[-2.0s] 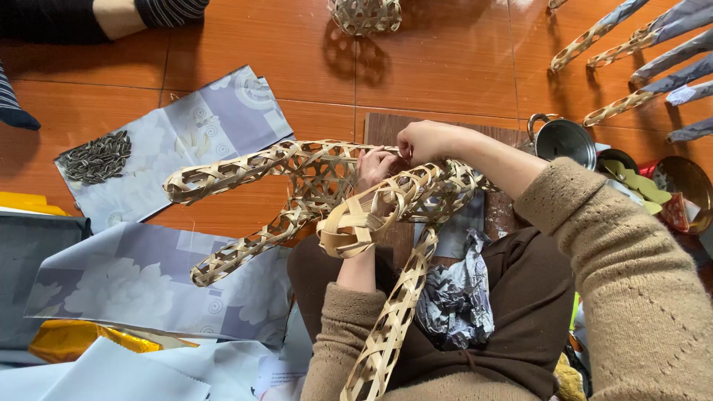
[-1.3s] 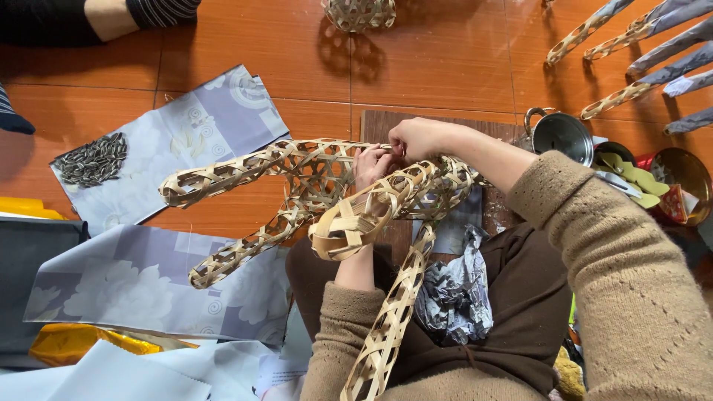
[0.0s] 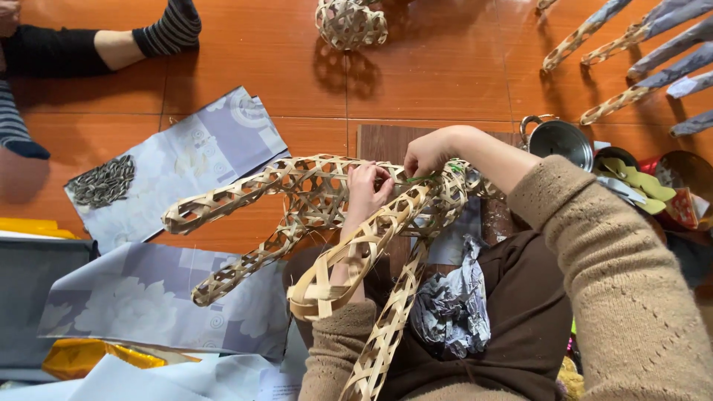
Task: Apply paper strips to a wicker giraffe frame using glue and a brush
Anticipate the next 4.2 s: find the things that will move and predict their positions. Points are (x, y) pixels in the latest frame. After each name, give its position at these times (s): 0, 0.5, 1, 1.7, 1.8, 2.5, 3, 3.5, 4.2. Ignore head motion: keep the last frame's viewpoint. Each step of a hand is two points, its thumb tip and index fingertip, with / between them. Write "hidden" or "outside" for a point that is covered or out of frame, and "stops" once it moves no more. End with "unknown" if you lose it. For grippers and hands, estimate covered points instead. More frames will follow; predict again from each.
woven wicker animal frame: (368, 198) (380, 195) (378, 194) (382, 195) (380, 195) (383, 194) (385, 190) (386, 191) (373, 179)
left hand: (394, 180)/(387, 178) (393, 173)/(389, 172) (396, 175)/(389, 169) (394, 176)/(390, 172) (394, 176)/(390, 172) (395, 175)/(390, 172) (406, 185)/(395, 172) (371, 168)/(386, 165) (374, 199)/(366, 178)
right hand: (413, 186)/(413, 183) (429, 227)/(426, 225) (406, 216)/(404, 202) (414, 216)/(397, 207) (415, 216)/(398, 207) (417, 212)/(400, 208) (415, 213)/(402, 206) (414, 215)/(404, 206) (399, 187)/(398, 180)

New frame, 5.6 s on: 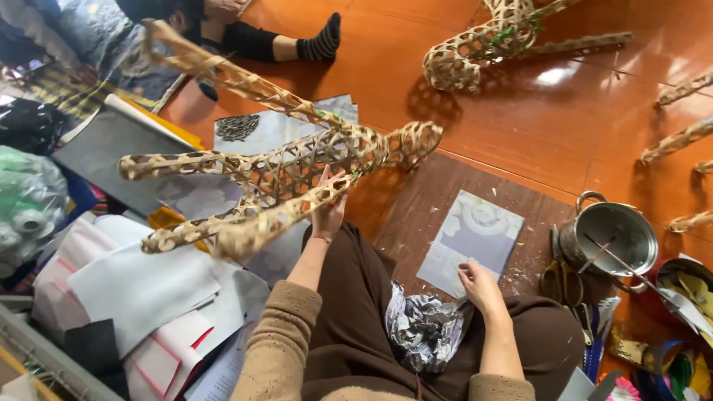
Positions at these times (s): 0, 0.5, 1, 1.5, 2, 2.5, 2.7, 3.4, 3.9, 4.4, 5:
woven wicker animal frame: (303, 167) (318, 167) stops
notched lavender paper piece: hidden hidden hidden hidden hidden outside outside outside (573, 334) (451, 224) (449, 221)
left hand: (344, 186)/(356, 173) (352, 239)/(360, 235) (427, 264)/(430, 263) (433, 275)/(435, 275) (435, 285)/(437, 285) (429, 282)/(433, 281) (429, 281)/(434, 280) (428, 286)/(431, 282) (441, 267)/(445, 266) (430, 256)/(431, 256) (427, 255)/(426, 257)
right hand: (457, 271)/(457, 265) (452, 273)/(451, 266) (583, 350)/(583, 359) outside outside outside outside outside (578, 370)/(570, 380) (452, 234)/(443, 258) (622, 277)/(622, 281)

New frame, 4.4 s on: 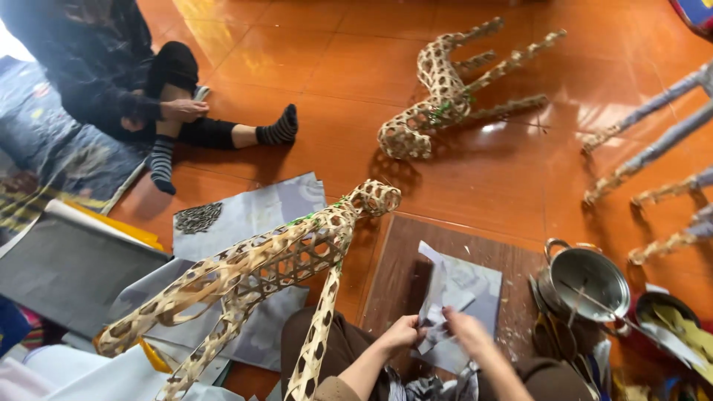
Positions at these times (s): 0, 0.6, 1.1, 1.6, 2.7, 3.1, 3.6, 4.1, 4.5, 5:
notched lavender paper piece: (443, 295) (440, 290) (437, 288) (436, 288) (422, 282) stops
two-stick glue brush: (594, 301) (595, 301) (573, 306) (569, 303) (459, 277) (487, 330) (491, 303) (453, 277) (461, 277) (405, 282)
left hand: (429, 332)/(430, 332) (424, 329)/(424, 331) (412, 314)/(410, 307) (403, 320)/(401, 309) (417, 337)/(419, 313) (416, 336)/(420, 311) (416, 336)/(420, 313) (416, 334)/(420, 311) (416, 332)/(420, 312) (393, 319)/(381, 308)
right hand: (447, 306)/(442, 331) (614, 322)/(614, 324) (561, 318)/(558, 316) (563, 317)/(556, 315) (477, 300)/(474, 291) (530, 333)/(519, 326) (529, 323)/(519, 313) (473, 310)/(471, 287) (478, 319)/(477, 294) (429, 316)/(418, 290)

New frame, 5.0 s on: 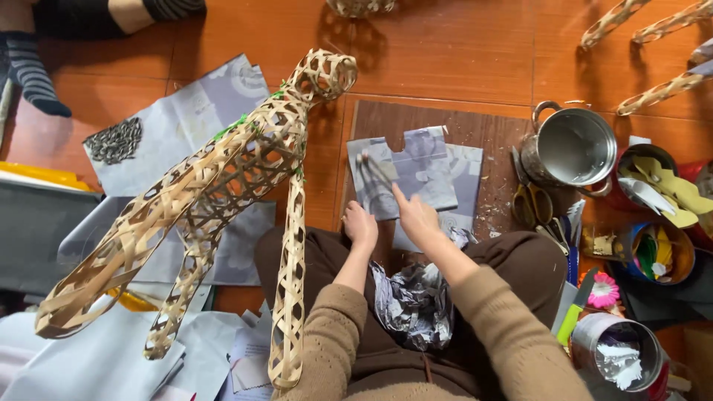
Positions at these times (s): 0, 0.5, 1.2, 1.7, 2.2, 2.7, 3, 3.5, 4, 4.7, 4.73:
notched lavender paper piece: (401, 175) (400, 173) (409, 186) (422, 185) (422, 184) (420, 183) (421, 182) stops
two-stick glue brush: (379, 175) (380, 198) (391, 208) (399, 208) (411, 235) (435, 203) (561, 159) (544, 170) (413, 198) (437, 196) (431, 202)
left hand: (372, 216)/(358, 208) (370, 200)/(356, 203) (369, 206)/(370, 205) (377, 206)/(378, 209) (377, 208)/(377, 208) (381, 212)/(374, 206) (385, 213)/(378, 204) stops
right hand: (407, 210)/(394, 186) (398, 238)/(392, 214) (410, 252)/(401, 227) (415, 254)/(412, 226) (432, 282)/(425, 255) (450, 226)/(451, 230) (563, 195)/(567, 195) (530, 200)/(525, 192) (450, 233)/(433, 209) (460, 229)/(450, 214) (459, 226)/(451, 213)

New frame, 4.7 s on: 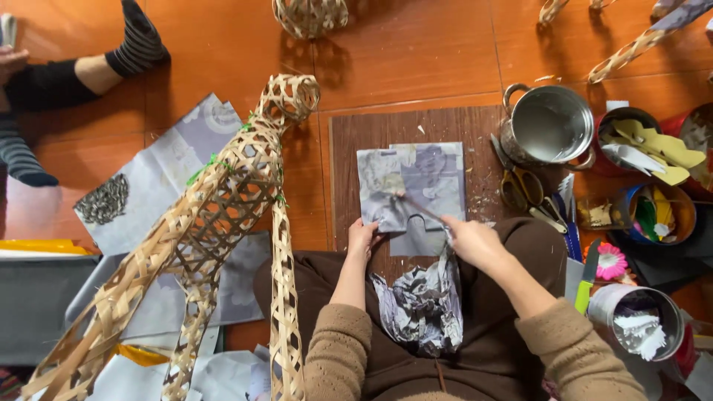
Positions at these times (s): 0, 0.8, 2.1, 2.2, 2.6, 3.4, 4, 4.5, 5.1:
woven wicker animal frame: (227, 203) (227, 203) (227, 203) (227, 203) (227, 203) (220, 233) (320, 204) (339, 209) (333, 209)
notched lavender paper piece: (411, 186) (407, 188) (417, 183) (414, 188) (418, 207) (425, 210) (534, 214) (388, 205) (372, 201)
two-stick glue brush: (423, 209) (558, 158) stops
left hand: (380, 223)/(375, 218) (379, 224)/(373, 218) (386, 205)/(382, 200) (386, 211)/(382, 205) (357, 268)/(360, 256) (262, 314)/(219, 298) (352, 262)/(344, 242) (345, 271)/(344, 237) (307, 207)/(309, 203)
right hand: (455, 231)/(445, 218) (445, 147)/(436, 141) (387, 229)/(391, 252) (408, 223)/(389, 224) (446, 195)/(424, 191) (461, 195)/(434, 182) (559, 222)/(532, 188) (349, 248)/(335, 215) (354, 255)/(338, 221)

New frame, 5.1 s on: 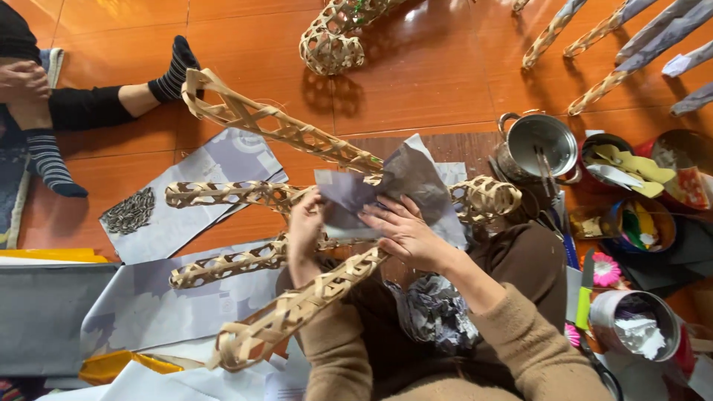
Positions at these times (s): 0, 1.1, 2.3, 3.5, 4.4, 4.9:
woven wicker animal frame: (351, 214) (353, 211) (358, 211) (352, 210) (352, 198) (352, 200)
notched lavender paper piece: (392, 198) (401, 197) (405, 199) (403, 187) (389, 164) (393, 155)
left hand: (335, 204)/(336, 201) (342, 191)/(339, 199) (375, 171)/(380, 162) (380, 183)/(382, 176) (365, 160)/(368, 160) (371, 185)/(360, 167)
right hand: (378, 243)/(362, 216) (436, 149)/(446, 156) (384, 226)/(383, 183) (388, 221)/(378, 175) (382, 180)/(384, 134) (382, 178)/(385, 134)

